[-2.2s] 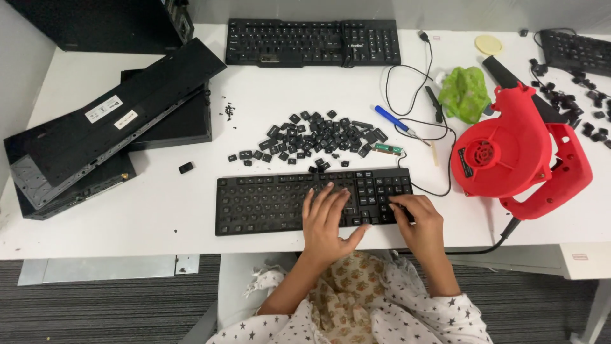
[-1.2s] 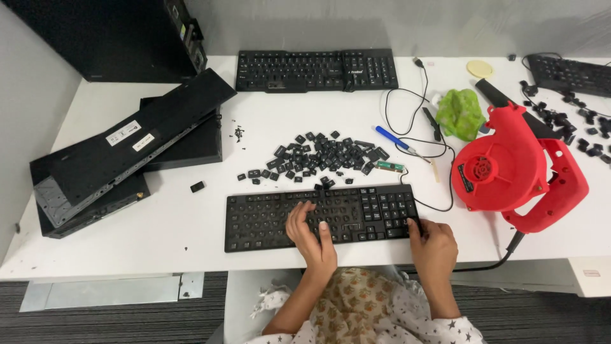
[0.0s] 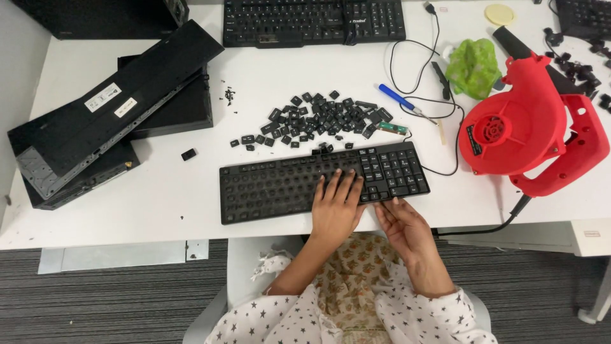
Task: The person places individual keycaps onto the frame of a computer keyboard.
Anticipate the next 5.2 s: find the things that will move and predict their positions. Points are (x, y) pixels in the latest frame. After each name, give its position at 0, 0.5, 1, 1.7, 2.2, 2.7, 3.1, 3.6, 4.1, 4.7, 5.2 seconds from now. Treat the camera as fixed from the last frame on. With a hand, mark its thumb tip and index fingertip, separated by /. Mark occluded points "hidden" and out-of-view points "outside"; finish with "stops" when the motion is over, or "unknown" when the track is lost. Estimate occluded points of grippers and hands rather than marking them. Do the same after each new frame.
left hand: (363, 205)/(359, 179) (368, 203)/(360, 182) (368, 201)/(360, 179) (370, 199)/(362, 186) (374, 195)/(365, 185) (383, 197)/(393, 188) (390, 197)/(395, 188) (392, 197)/(394, 190) (392, 191)/(390, 181) (387, 188)/(387, 179) (365, 211)/(369, 205)
right hand: (396, 200)/(389, 198) (396, 194)/(384, 196) (398, 193)/(393, 200) (393, 191)/(386, 192) (399, 193)/(385, 194) (399, 194)/(386, 190) (401, 194)/(389, 190) (393, 198)/(388, 191) (397, 196)/(388, 189) (399, 196)/(386, 191) (400, 184)/(383, 197)

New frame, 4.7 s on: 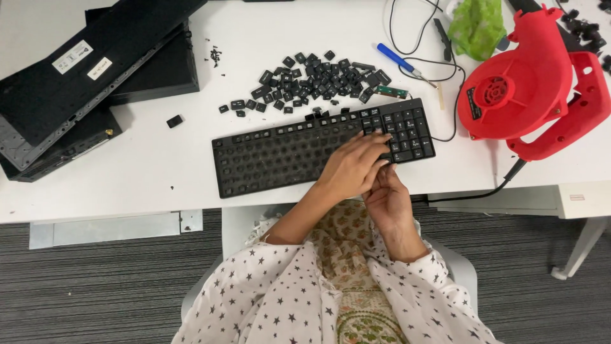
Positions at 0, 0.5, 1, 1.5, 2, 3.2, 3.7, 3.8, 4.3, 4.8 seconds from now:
black keyboard frame with missing keys: (323, 148) (306, 158) (306, 154) (302, 150) (301, 150) (306, 158) stops
small black keycap: hidden hidden hidden hidden hidden (372, 162) (419, 146) (433, 134) (426, 114) (410, 82)
left hand: (384, 159)/(384, 149) (360, 184)/(364, 177) (353, 166)/(361, 181) (349, 163)/(361, 182) (347, 164)/(363, 178) (345, 166)/(362, 177) (345, 165)/(366, 176) (344, 166)/(363, 179) (336, 166)/(360, 180) (336, 164)/(369, 175)
right hand: (396, 167)/(382, 162) (397, 155)/(379, 168) (392, 162)/(379, 172) (386, 163)/(380, 173) (365, 168)/(371, 152) (362, 157)/(368, 153) (403, 128)/(413, 144) (415, 118)/(428, 131) (414, 122)/(418, 109) (408, 85)/(409, 76)

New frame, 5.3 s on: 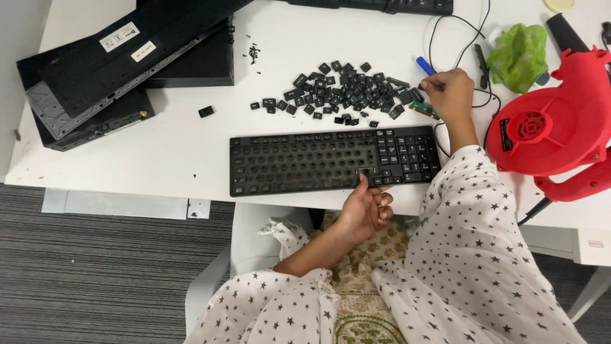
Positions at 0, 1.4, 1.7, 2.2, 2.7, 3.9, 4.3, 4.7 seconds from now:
black keyboard frame with missing keys: (334, 161) (323, 153) (325, 150) (330, 152) (327, 150) (334, 154) stops
small black keycap: hidden hidden hidden (388, 176) (386, 174) (450, 113) (437, 93) (430, 90)
left hand: (359, 172)/(393, 188) (352, 170)/(378, 186) (349, 169)/(368, 189) (353, 171)/(371, 192) (353, 171)/(375, 189) (356, 171)/(378, 188) (355, 171)/(388, 185) (350, 172)/(385, 182)
right hand: (423, 83)/(426, 78) (395, 182)/(405, 163) (389, 184)/(404, 165) (377, 182)/(384, 168) (373, 180)/(383, 165) (437, 116)/(445, 103) (428, 99)/(436, 88) (435, 93)/(441, 80)

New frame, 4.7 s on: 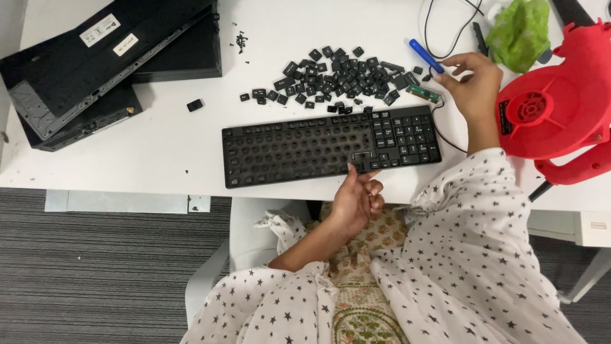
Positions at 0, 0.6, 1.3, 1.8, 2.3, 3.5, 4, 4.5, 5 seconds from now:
black keyboard frame with missing keys: (330, 146) (323, 142) (319, 135) (316, 129) (322, 137) (326, 136) stops
small black keycap: hidden hidden hidden hidden (368, 159) (371, 162) (370, 162) (372, 163) (436, 84)
left hand: (347, 164)/(382, 173) (347, 160)/(379, 170) (347, 161)/(364, 169) (333, 156)/(361, 167) (338, 158)/(362, 173) stops
right hand: (432, 80)/(438, 66) (387, 176)/(384, 113) (386, 178)/(384, 113) (373, 175)/(375, 134) (362, 171)/(367, 154) (364, 171)/(372, 156) (365, 166)/(374, 154) (365, 169)/(375, 159) (435, 87)/(438, 78)

